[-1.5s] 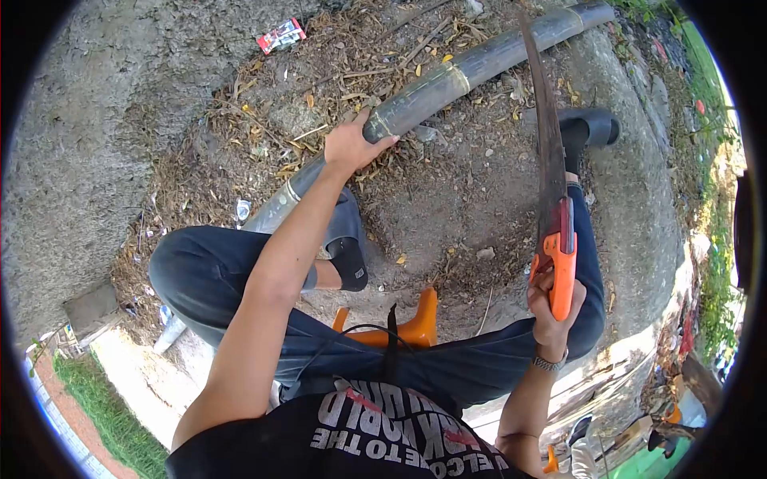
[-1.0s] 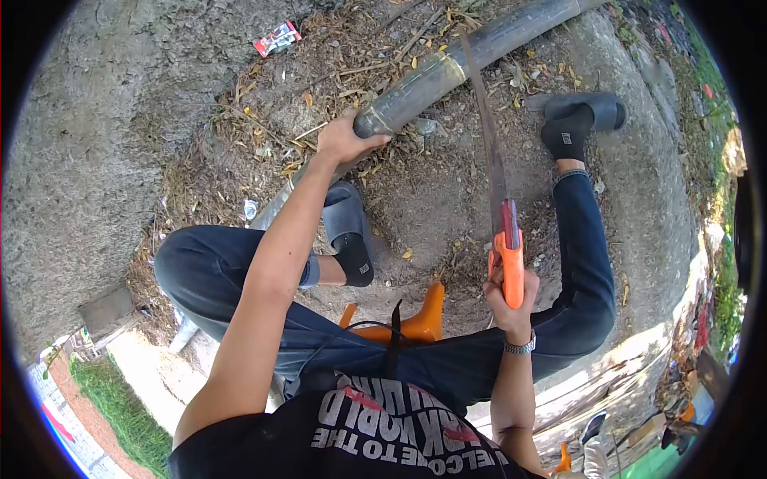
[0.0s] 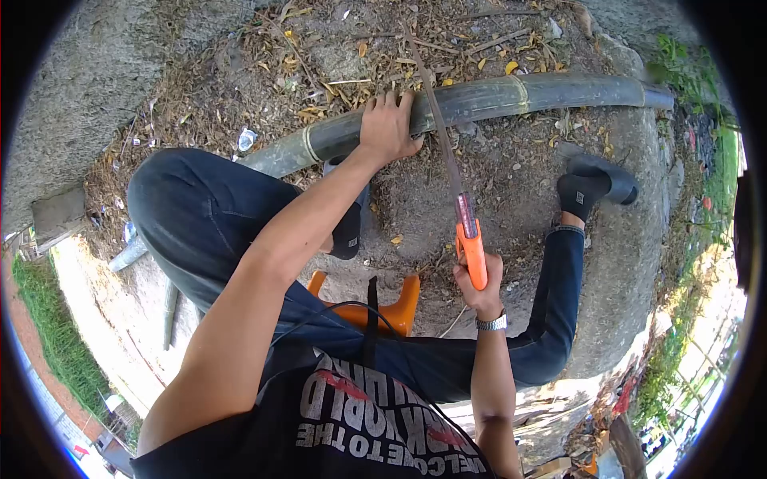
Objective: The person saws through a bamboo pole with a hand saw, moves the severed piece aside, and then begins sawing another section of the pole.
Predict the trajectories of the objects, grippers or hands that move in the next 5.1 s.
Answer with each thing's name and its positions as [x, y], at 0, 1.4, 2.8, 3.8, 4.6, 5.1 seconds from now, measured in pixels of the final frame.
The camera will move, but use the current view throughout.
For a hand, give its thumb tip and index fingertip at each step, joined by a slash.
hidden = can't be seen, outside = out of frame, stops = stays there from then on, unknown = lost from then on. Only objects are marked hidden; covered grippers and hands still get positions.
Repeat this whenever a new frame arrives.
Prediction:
hand saw with orange handle: [455, 180] [457, 177] [454, 141] [449, 142] [446, 165] [436, 91]
long grey-green bamboo pole: [419, 111] [424, 108] [423, 107] [423, 105] [435, 105] [431, 103]
left hand: [414, 134]/[404, 92] [415, 129]/[409, 88] [415, 128]/[407, 90] [415, 126]/[404, 89] [424, 119]/[406, 86] [416, 123]/[403, 91]
right hand: [455, 266]/[462, 268] [454, 268]/[462, 269] [454, 229]/[458, 231] [448, 231]/[451, 231] [443, 243]/[454, 245] [430, 199]/[442, 199]

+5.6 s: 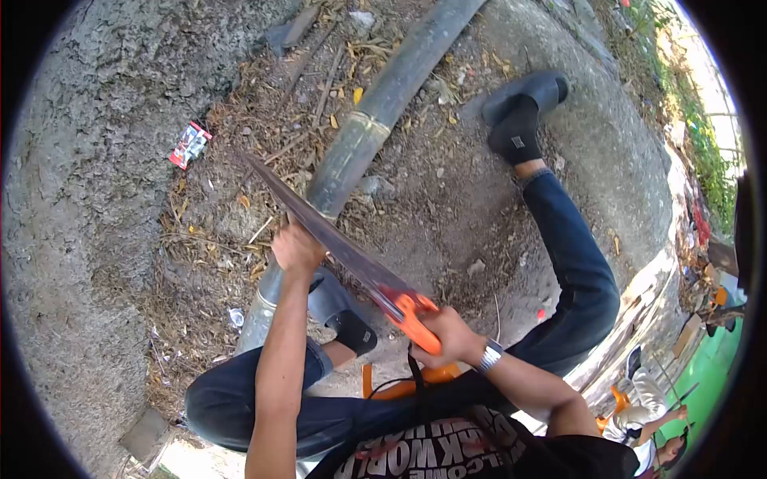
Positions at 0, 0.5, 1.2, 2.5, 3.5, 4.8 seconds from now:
hand saw with orange handle: [348, 257] [325, 235] [327, 236] [378, 263] [360, 258] [369, 271]
right hand: [403, 334]/[412, 323] [395, 330]/[405, 318] [378, 317]/[392, 309] [419, 346]/[426, 343] [402, 348]/[414, 345] [393, 344]/[399, 337]

